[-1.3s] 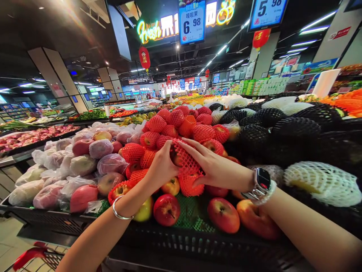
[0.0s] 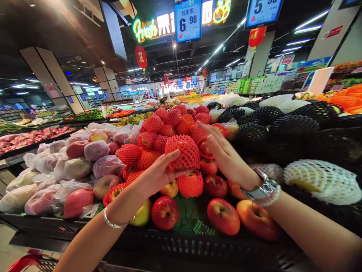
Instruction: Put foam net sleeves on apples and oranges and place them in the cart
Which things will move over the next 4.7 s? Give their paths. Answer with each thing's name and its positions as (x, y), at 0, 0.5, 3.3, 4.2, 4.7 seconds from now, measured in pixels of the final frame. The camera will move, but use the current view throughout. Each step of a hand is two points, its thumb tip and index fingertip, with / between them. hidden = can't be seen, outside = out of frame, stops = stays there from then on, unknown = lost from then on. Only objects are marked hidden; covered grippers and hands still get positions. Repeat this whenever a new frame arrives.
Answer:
apple in red foam net: (182, 153) (186, 171) (195, 212) stops
red foam net sleeve: hidden hidden outside (195, 135) (192, 152)
right hand: (205, 140)/(190, 127) (192, 168)/(168, 162) (181, 169)/(179, 169) (205, 136)/(212, 128) (194, 161)/(185, 138)

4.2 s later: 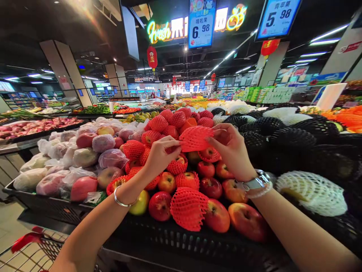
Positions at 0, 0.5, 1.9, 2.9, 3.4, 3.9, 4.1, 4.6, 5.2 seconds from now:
red foam net sleeve: (196, 138) (192, 153) (184, 142) (190, 153) (189, 155) (185, 154) (185, 154) (196, 153) (191, 165)
red-yellow apple: (234, 190) (234, 190) (206, 135) (200, 152) (196, 155) (188, 156) (187, 155) (189, 153) (188, 163)
left hand: (180, 149)/(185, 150) (180, 161)/(188, 154) (179, 150)/(185, 150) (181, 163)/(188, 152) (186, 168)/(191, 155) (179, 161)/(180, 160) (179, 159)/(181, 161) (185, 164)/(184, 149) (185, 170)/(189, 161)
right hand: (205, 139)/(212, 133) (193, 161)/(186, 139) (209, 133)/(213, 125) (203, 150)/(202, 137) (202, 150)/(200, 142) (195, 156)/(203, 150) (192, 157)/(200, 158) (205, 151)/(209, 136) (186, 177)/(183, 152)

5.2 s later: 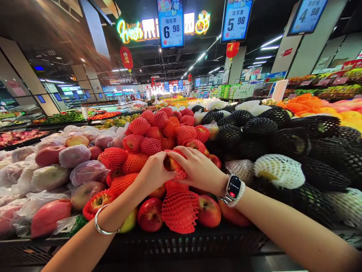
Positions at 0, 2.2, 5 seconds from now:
red foam net sleeve: (178, 165) (182, 174) (218, 183)
red-yellow apple: (175, 164) (181, 174) (218, 183)
left hand: (173, 171)/(175, 162) (185, 169)/(188, 164) outside
right hand: (175, 178)/(168, 154) (185, 177)/(168, 160) (195, 145)/(195, 145)

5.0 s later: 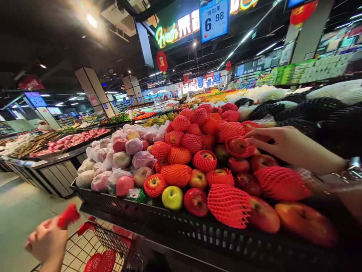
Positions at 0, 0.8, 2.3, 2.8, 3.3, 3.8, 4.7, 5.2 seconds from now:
red foam net sleeve: (67, 216) (226, 142) (219, 143) (221, 153) (240, 154) (219, 142) (187, 118) (204, 132)
left hand: (70, 210)/(57, 220) (218, 144)/(219, 140) (207, 141)/(204, 141) (223, 160)/(222, 128) (229, 148)/(222, 147) (207, 130)/(201, 136) (189, 124)/(186, 116) (196, 141)/(202, 136)
right hand: (246, 140)/(243, 141) (246, 137)/(241, 136) (236, 146)/(238, 146) (243, 148)/(240, 147) (260, 147)/(255, 146) (244, 149)/(244, 149) (289, 210)/(300, 196) (300, 226)/(308, 195)

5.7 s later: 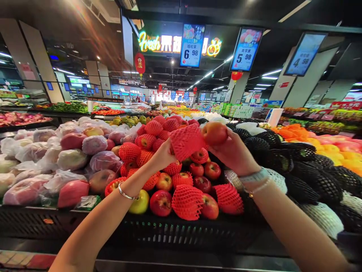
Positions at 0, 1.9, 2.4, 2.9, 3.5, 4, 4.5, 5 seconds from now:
red foam net sleeve: (187, 141) (180, 152) (180, 146) (179, 148) (185, 145) (188, 147) (193, 148) (192, 153)
large red-orange apple: (215, 134) (183, 152) (181, 147) (180, 149) (184, 146) (187, 148) (193, 148) (193, 150)
right hand: (224, 130)/(209, 129) (193, 154)/(195, 154) (200, 149)/(202, 152) (191, 162)/(194, 158) (199, 149)/(199, 153) (194, 152)/(198, 145) (198, 149)/(193, 145) (192, 161)/(192, 139)

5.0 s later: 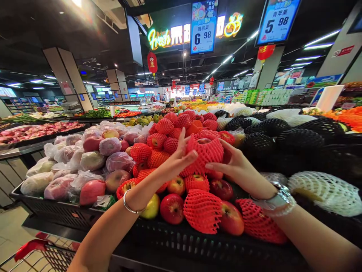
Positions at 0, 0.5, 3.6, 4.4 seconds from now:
red foam net sleeve: (204, 153) (204, 153) (252, 187) (252, 187)
large red-orange apple: (204, 150) (204, 150) (251, 186) (251, 186)
red foam net sleeve: hidden hidden (68, 245) (211, 153)
left hand: (195, 153)/(190, 125) (209, 169)/(195, 126) (75, 222)/(76, 231) (203, 143)/(201, 129)
right hand: (204, 163)/(205, 136) (218, 147)/(204, 132) (223, 154)/(222, 152) (220, 159)/(215, 149)

